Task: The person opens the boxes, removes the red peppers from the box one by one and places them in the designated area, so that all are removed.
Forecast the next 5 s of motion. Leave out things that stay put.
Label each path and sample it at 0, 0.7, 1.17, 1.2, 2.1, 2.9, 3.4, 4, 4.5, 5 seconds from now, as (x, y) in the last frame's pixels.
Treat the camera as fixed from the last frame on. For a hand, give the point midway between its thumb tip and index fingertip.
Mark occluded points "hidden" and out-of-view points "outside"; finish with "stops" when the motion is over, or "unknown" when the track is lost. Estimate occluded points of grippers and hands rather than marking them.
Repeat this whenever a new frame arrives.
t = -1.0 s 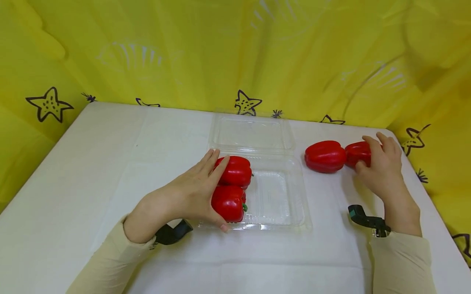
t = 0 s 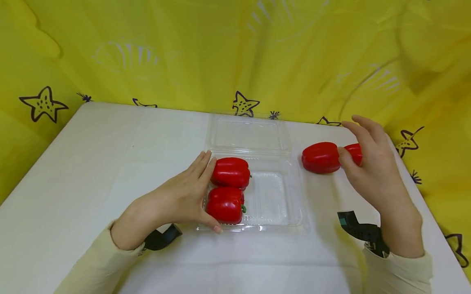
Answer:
red bell pepper: (231, 173) (231, 173) (231, 173) (231, 173) (231, 173) (230, 172) (231, 171) (236, 172) (255, 174) (262, 179)
right hand: (345, 136) (298, 146) (273, 154) (271, 156) (239, 180) (237, 177) (238, 175) (239, 172) (260, 172) (265, 176)

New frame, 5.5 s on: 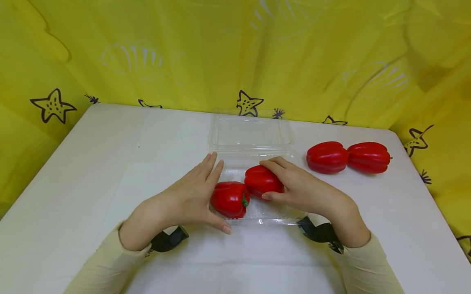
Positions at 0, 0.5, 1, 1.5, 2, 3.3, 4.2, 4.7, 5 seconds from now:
red bell pepper: (264, 181) (266, 183) (270, 183) (278, 175) (287, 170) (334, 167) (336, 178) (335, 184) (336, 190)
right hand: (264, 181) (264, 184) (268, 184) (279, 175) (288, 170) (335, 167) (337, 179) (331, 184) (328, 190)

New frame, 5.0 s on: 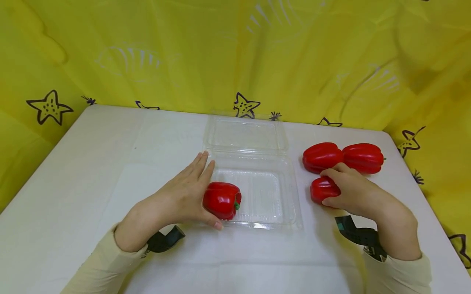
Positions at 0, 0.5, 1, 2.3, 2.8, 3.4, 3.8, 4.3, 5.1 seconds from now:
red bell pepper with green stem: (222, 200) (222, 200) (222, 200) (222, 200) (223, 200) (223, 199) (240, 199) (258, 196) (266, 193)
right hand: (324, 191) (327, 188) (318, 175) (255, 186) (235, 199) (225, 200) (241, 199) (259, 198) (263, 194)

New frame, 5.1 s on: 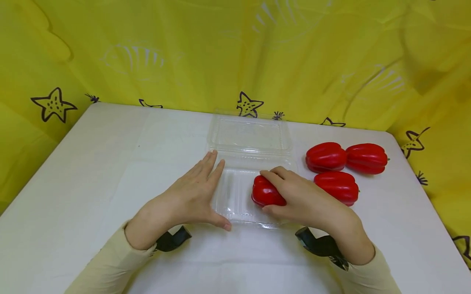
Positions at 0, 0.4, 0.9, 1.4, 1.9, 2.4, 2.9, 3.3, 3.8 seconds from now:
red bell pepper with green stem: (270, 192) (280, 187) (300, 183) (326, 172) (347, 167) (372, 174) (377, 177) (376, 183) (374, 187)
right hand: (266, 193) (276, 186) (295, 183) (325, 173) (348, 168) (373, 174) (377, 177) (374, 183) (369, 189)

